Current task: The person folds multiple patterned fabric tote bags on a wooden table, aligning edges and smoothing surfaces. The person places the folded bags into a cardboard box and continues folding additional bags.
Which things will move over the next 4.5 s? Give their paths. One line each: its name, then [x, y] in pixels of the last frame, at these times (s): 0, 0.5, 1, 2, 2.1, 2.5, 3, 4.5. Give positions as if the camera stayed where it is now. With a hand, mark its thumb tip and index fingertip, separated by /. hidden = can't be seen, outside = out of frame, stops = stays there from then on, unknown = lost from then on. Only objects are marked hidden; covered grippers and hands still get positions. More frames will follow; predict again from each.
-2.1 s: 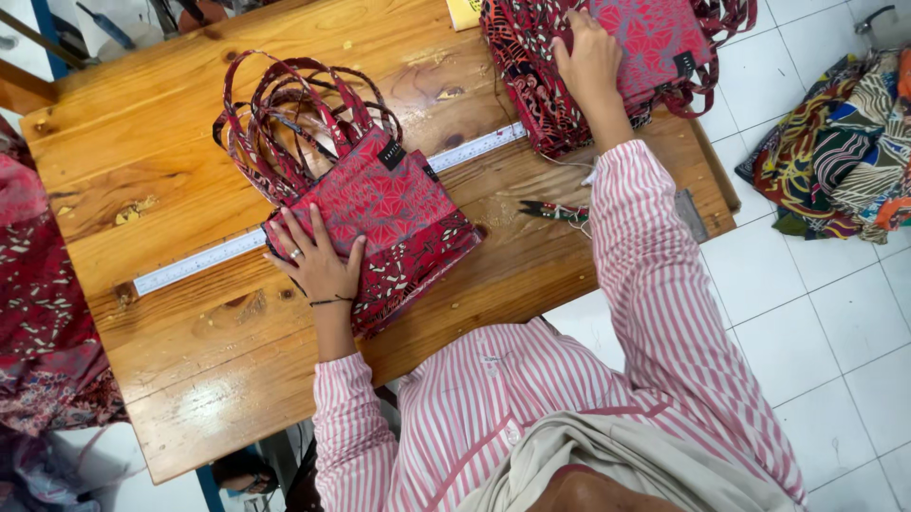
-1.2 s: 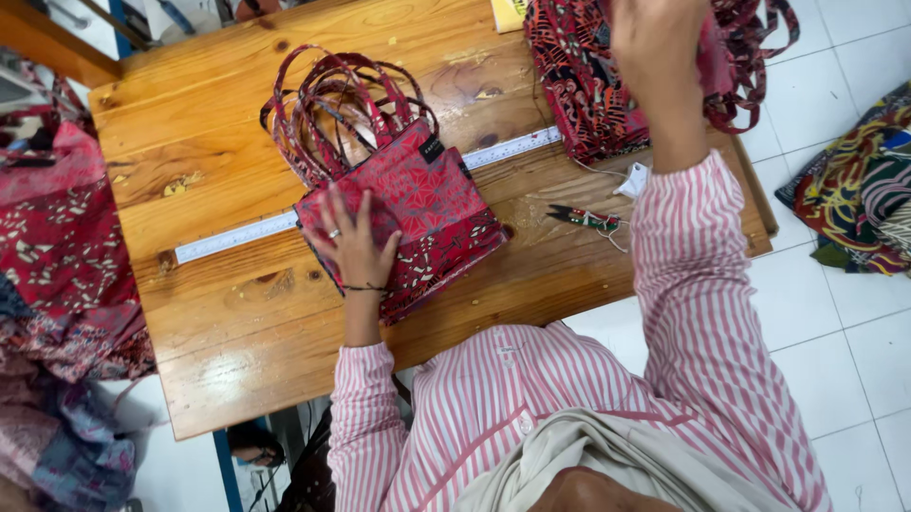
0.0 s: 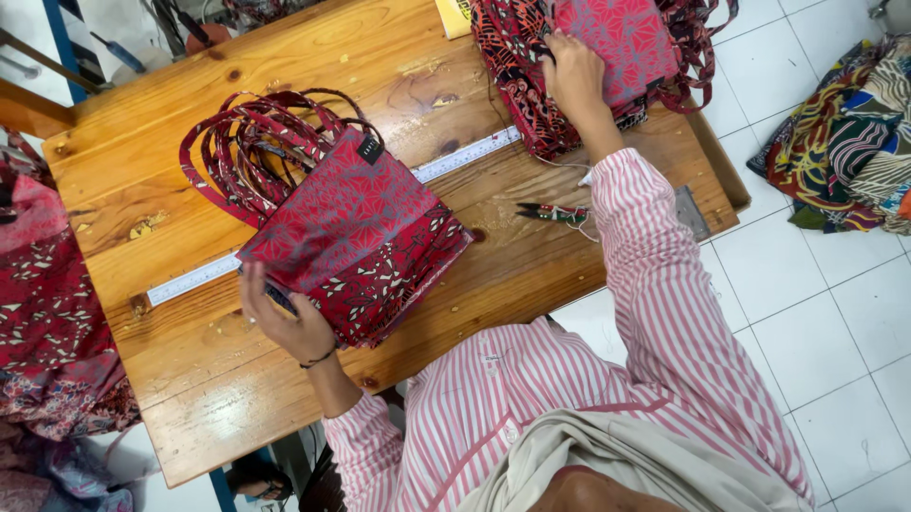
pink tote with orange-black base and floral trim: [598, 50] [598, 49] [500, 8] [337, 240] [339, 226] [349, 224] [345, 223] [326, 217]
left hand: [294, 299]/[261, 268] [355, 278]/[337, 244] [352, 260]/[357, 220] [267, 277]/[201, 268] [299, 262]/[254, 239] [302, 254]/[275, 225] [300, 254]/[274, 226] [390, 240]/[379, 208]
right hand: [549, 48]/[553, 25] [545, 64]/[553, 42] [492, 55]/[472, 40] [428, 236]/[388, 229] [425, 235]/[392, 228] [428, 205]/[405, 203] [422, 210]/[406, 205] [427, 220]/[390, 189]

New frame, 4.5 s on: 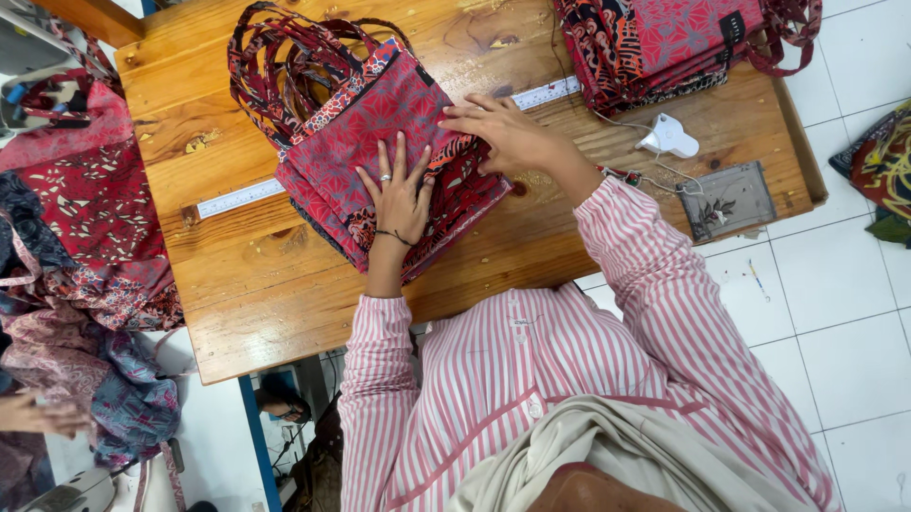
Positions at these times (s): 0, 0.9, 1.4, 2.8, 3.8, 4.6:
stack of red patterned tote bags: [406, 206] [406, 206] [406, 206] [402, 178] [408, 192] outside
pink tote with orange-black base and floral trim: [373, 149] [380, 148] [381, 148] [380, 148] [390, 159] outside
left hand: [435, 182]/[428, 147] [447, 192]/[427, 140] [452, 208]/[424, 145] [463, 223]/[426, 141] [337, 228]/[308, 223] [840, 137]/[844, 75]
right hand: [477, 166]/[443, 126] [486, 169]/[455, 101] [477, 169]/[458, 97] [492, 182]/[478, 120] [461, 122]/[458, 115] outside

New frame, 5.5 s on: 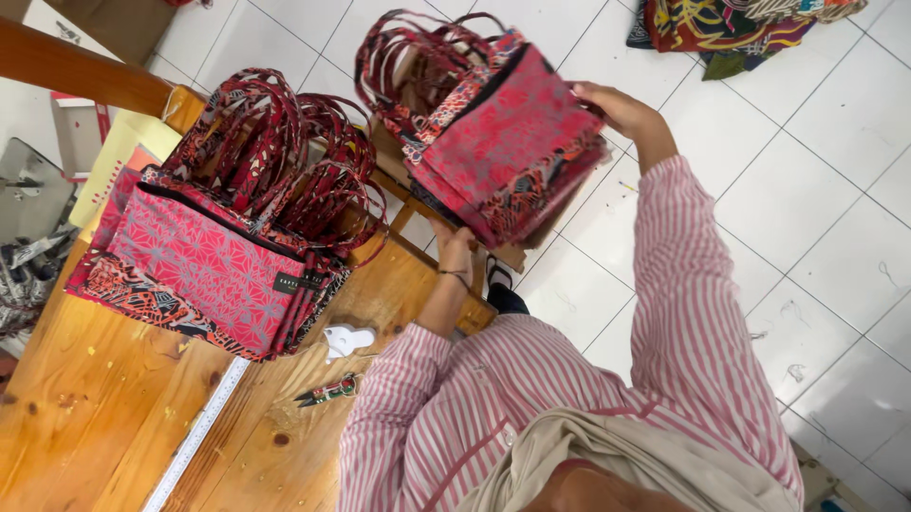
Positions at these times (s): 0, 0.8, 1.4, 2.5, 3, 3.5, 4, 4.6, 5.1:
stack of red patterned tote bags: [505, 149] [448, 216] hidden hidden hidden hidden hidden hidden hidden
pink zippered tote with orange-black base: [206, 270] [206, 270] [215, 307] [225, 310] outside outside outside stops
pink tote with orange-black base and floral trim: hidden hidden hidden hidden [80, 504] [120, 403] [216, 345] outside outside
left hand: [470, 234]/[443, 211] [285, 411]/[259, 403] [271, 437]/[258, 419] outside outside outside outside outside outside
right hand: [584, 95]/[579, 91] [437, 174]/[428, 166] [197, 391]/[180, 375] [176, 358]/[160, 341] outside [167, 381]/[159, 365] [220, 351]/[188, 330] outside outside

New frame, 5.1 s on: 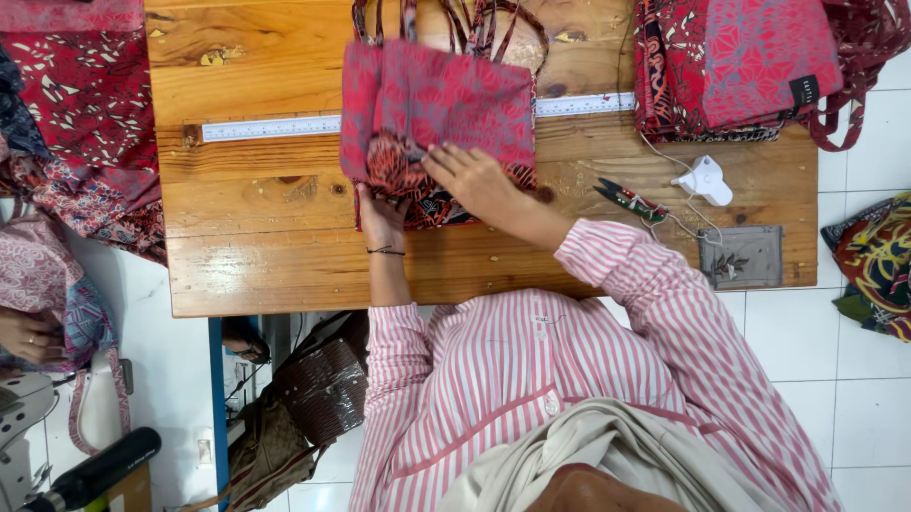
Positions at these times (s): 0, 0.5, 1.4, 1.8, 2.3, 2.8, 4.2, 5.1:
pink tote with orange-black base and floral trim: [438, 117] [430, 129] [453, 129] stops
pink labeled tote with red speckled base: [747, 60] [747, 60] [806, 30] [791, 23] [459, 123] [430, 56] [442, 186] [442, 186]
pink tote with orange-black base: hidden hidden hidden hidden [716, 47] [716, 47] [757, 11] outside
left hand: [359, 184]/[373, 168] [375, 178]/[341, 156] [429, 162]/[401, 125] [430, 163]/[400, 126] [368, 158]/[364, 132] [372, 89]/[323, 42] [415, 128]/[396, 85] [384, 135]/[388, 106]
right hand: [449, 178]/[430, 151] [495, 178]/[473, 152] [733, 13]/outside outside [471, 182]/[454, 155] [546, 79]/[516, 45] [669, 67]/[697, 36] outside

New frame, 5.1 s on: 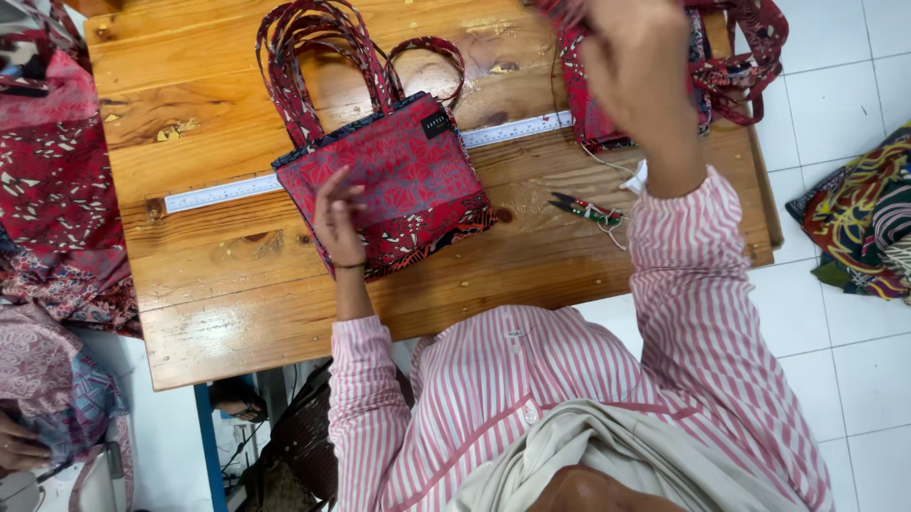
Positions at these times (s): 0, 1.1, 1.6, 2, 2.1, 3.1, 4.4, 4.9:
pink tote with orange-black base: [576, 21] [385, 141] [384, 142] [378, 152] [380, 155] [347, 210] [371, 198] [414, 152]
pink tote with dark trim and speckled base: hidden [779, 25] [642, 34] outside outside [382, 120] [365, 127] [369, 96]
left hand: [336, 197]/[337, 168] [337, 202]/[316, 176] [337, 203]/[314, 177] [337, 206]/[319, 182] [338, 205]/[322, 182] [327, 200]/[312, 184] [279, 209]/[311, 174] [284, 205]/[314, 168]
right hand: [597, 39]/[591, 10] [655, 1]/outside [606, 39]/[615, 30] unknown

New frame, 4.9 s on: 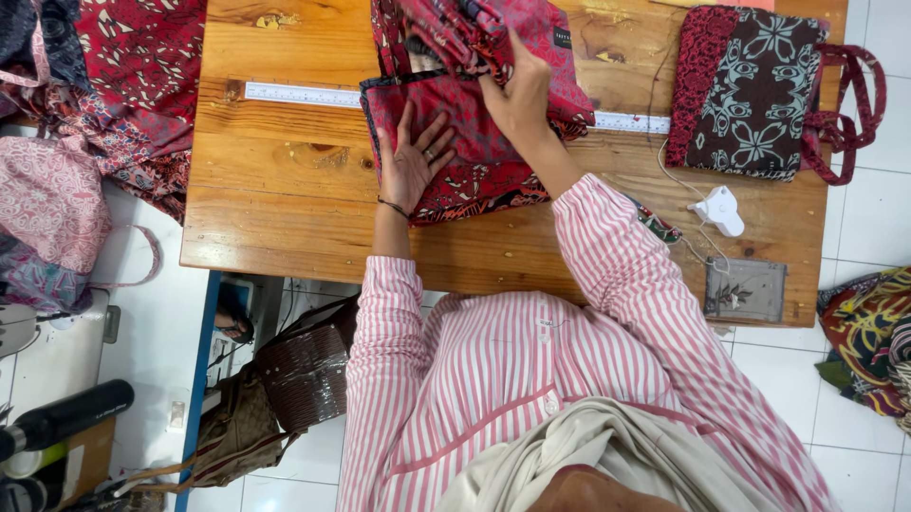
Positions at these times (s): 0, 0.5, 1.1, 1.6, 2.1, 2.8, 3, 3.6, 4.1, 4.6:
pink tote with dark trim and speckled base: [505, 43] [459, 96] [443, 123] [444, 123] [442, 113] [448, 115] stops
left hand: [378, 130]/[411, 104] [388, 135]/[374, 111] [371, 150]/[336, 116] [501, 158]/[508, 118] [511, 171]/[511, 123] [510, 164]/[509, 128] [510, 167]/[510, 130] [530, 180]/[515, 130] [502, 140]/[502, 132] [519, 154]/[509, 131]
right hand: [478, 84]/[484, 40] [459, 184]/[436, 134] [534, 160]/[511, 128] [558, 159]/[567, 134] [549, 157]/[552, 146] [772, 131]/[822, 109] [621, 139]/[620, 124] [543, 146]/[540, 127] [539, 147]/[550, 92] [541, 141]/[561, 119]

